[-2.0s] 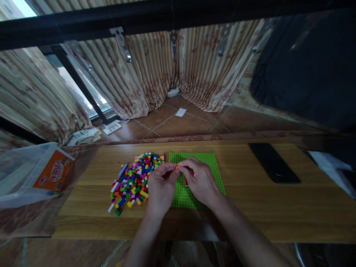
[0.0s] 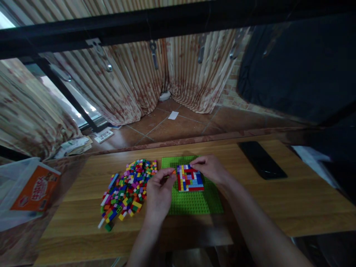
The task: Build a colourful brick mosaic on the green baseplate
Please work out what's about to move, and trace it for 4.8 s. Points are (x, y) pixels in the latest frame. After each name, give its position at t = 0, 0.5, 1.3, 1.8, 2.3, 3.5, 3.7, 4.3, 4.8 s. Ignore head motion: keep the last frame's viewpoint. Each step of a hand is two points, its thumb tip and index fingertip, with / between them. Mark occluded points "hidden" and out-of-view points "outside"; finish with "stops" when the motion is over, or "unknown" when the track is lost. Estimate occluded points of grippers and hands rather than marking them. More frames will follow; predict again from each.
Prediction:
small orange brick: (175, 171) (180, 172) (193, 168) (191, 167) (192, 167) (194, 166) (193, 166) hidden hidden
small orange brick: hidden hidden (173, 173) (172, 173) (171, 174) (171, 173) (171, 174) (173, 173) (181, 175)
right hand: (192, 166)/(189, 166) (183, 171)/(178, 173) (196, 167)/(194, 169) (193, 166)/(191, 169) (194, 167)/(191, 170) (196, 166)/(192, 160) (195, 164)/(193, 159) (191, 165)/(191, 164) (185, 178)/(176, 173)

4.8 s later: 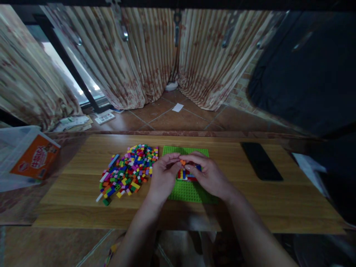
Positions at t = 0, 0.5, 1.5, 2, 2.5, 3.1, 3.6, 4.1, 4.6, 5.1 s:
small orange brick: (183, 162) (202, 153) (195, 156) (195, 157) (195, 158) (194, 157) (193, 157) (195, 157) (195, 157) hidden
left hand: (184, 163)/(183, 157) (181, 160)/(179, 156) (179, 161)/(178, 157) (178, 161)/(178, 157) (178, 161)/(178, 157) (178, 160)/(178, 157) (179, 161)/(179, 158) (181, 161)/(179, 158) (146, 152)/(143, 148) (132, 159)/(138, 158)
right hand: (186, 166)/(178, 160) (201, 157)/(198, 155) (196, 156)/(193, 157) (195, 158)/(193, 157) (194, 159)/(194, 156) (195, 158)/(194, 157) (194, 156)/(193, 157) (195, 154)/(193, 156) (213, 142)/(210, 146) (204, 150)/(203, 151)

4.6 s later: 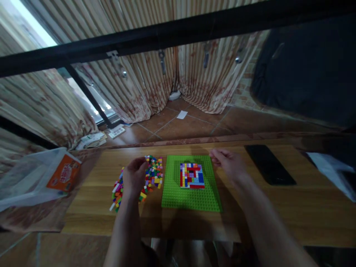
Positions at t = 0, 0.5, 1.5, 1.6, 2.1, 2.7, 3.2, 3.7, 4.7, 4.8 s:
left hand: (150, 163)/(147, 160) (139, 170)/(144, 169) (111, 189)/(115, 182) (113, 189)/(117, 184) (117, 193)/(124, 189) (116, 189)/(123, 185) (113, 197)/(118, 194) (114, 189)/(121, 183) (138, 168)/(139, 164) (139, 168)/(140, 164)
right hand: (211, 150)/(210, 153) (203, 157)/(203, 158) (154, 198)/(151, 198) (144, 208)/(139, 209) (147, 197)/(145, 200) (129, 224)/(125, 222) (133, 214)/(127, 211) (107, 241)/(97, 226) (135, 210)/(130, 209) (139, 206)/(135, 208)

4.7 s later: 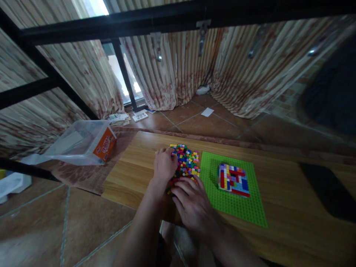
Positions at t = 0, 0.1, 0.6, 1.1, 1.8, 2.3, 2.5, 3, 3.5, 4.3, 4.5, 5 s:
small black brick: hidden hidden hidden hidden (189, 146) (232, 163) (240, 163) (246, 165) (243, 168) (241, 167) (244, 169) (244, 169)
left hand: (174, 155)/(174, 152) (174, 156)/(175, 152) (170, 158)/(176, 157) (184, 152)/(185, 147) (194, 149)/(194, 149) (235, 164)/(234, 157) (241, 165)/(239, 160) (224, 158)/(221, 156) (225, 159)/(223, 158) (196, 152)/(198, 150) (183, 151)/(184, 147) (190, 151)/(193, 149)
right hand: (175, 196)/(169, 193) (179, 193)/(174, 193) (198, 182)/(194, 184) (203, 183)/(198, 185) (219, 175)/(212, 175) (241, 167)/(231, 161) (251, 166)/(242, 162) (252, 165)/(244, 164) (246, 168)/(240, 167) (246, 169)/(239, 167) (251, 166)/(244, 163) (255, 163)/(247, 163)

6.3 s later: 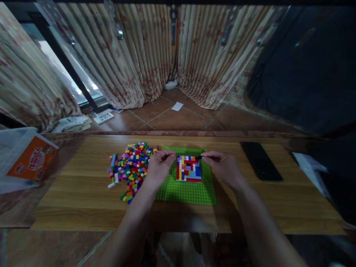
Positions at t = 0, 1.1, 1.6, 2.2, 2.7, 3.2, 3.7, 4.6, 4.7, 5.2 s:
small yellow brick: hidden hidden hidden hidden hidden hidden (172, 156) (188, 158) (188, 158) (173, 154)
left hand: (176, 156)/(177, 155) (176, 158)/(178, 157) (176, 159)/(179, 158) (149, 154)/(154, 150) (157, 150)/(159, 148) (156, 152)/(161, 151) (173, 153)/(173, 146) (191, 162)/(191, 160) (190, 161)/(190, 160) (175, 156)/(174, 154)
right hand: (203, 158)/(200, 157) (203, 153)/(203, 157) (196, 156)/(195, 159) (201, 154)/(198, 158) (199, 156)/(197, 159) (202, 157)/(198, 159) (195, 158)/(191, 155) (193, 159)/(188, 160) (194, 159)/(189, 160) (206, 158)/(204, 161)

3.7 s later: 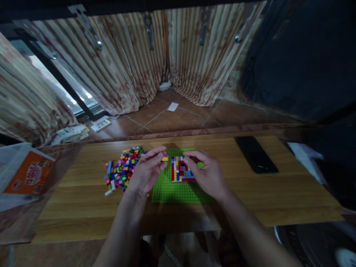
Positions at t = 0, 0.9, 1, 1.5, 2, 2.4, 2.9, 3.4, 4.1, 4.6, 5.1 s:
small yellow brick: (165, 159) (180, 159) (180, 159) (166, 156) (167, 157) (168, 158) (172, 159) (171, 159) (180, 163) stops
left hand: (165, 156)/(165, 149) (183, 163)/(183, 161) (182, 162)/(183, 161) (168, 158)/(168, 157) (168, 159)/(169, 156) (170, 159)/(170, 156) (172, 161)/(173, 158) (171, 162)/(173, 157) (180, 165)/(182, 163) (171, 162)/(171, 160) (171, 163)/(174, 162)
right hand: (187, 159)/(182, 156) (184, 160)/(180, 161) (185, 160)/(181, 161) (200, 157)/(198, 160) (197, 161)/(195, 163) (193, 161)/(194, 165) (192, 162)/(194, 164) (195, 157)/(196, 160) (183, 165)/(179, 165) (183, 164)/(182, 167) (181, 163)/(183, 164)

